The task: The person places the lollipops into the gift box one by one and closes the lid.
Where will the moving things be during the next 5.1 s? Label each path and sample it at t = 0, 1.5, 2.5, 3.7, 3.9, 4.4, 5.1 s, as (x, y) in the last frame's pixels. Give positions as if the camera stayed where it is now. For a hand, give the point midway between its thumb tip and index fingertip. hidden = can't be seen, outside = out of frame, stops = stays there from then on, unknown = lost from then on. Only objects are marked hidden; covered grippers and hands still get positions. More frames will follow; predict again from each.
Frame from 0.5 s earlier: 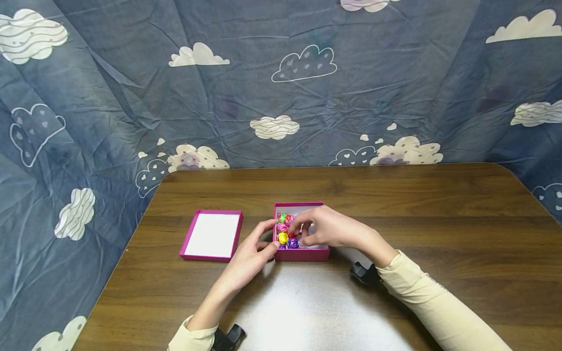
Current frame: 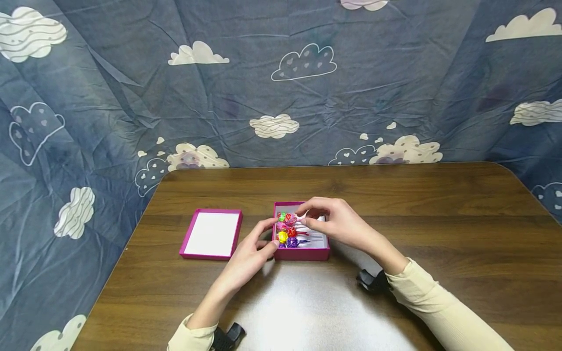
pink gift box lid with white interior: (212, 234) (212, 234) (207, 241) (202, 244) (207, 240) (234, 235) (277, 226)
left hand: (287, 230) (197, 223) (194, 236) (182, 234) (185, 233) (212, 230) (254, 223)
right hand: (308, 217) (238, 244) (236, 250) (240, 254) (246, 249) (277, 234) (317, 221)

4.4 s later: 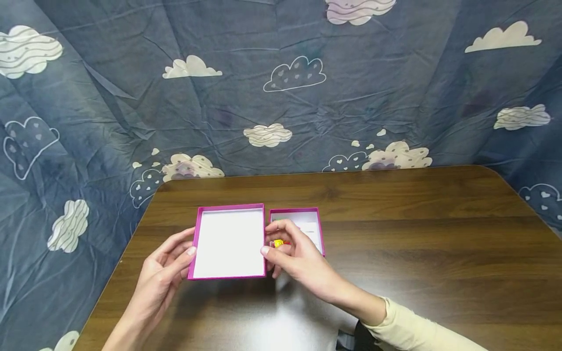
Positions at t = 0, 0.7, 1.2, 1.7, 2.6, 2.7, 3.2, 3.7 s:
pink gift box lid with white interior: (229, 242) (271, 232) (289, 215) (293, 216) (295, 220) (296, 221) (295, 227) (295, 232)
left hand: (207, 238) (249, 230) (267, 221) (269, 218) (278, 211) (277, 212) (277, 219) (278, 224)
right hand: (271, 240) (311, 227) (328, 212) (333, 208) (328, 209) (327, 211) (327, 218) (326, 222)

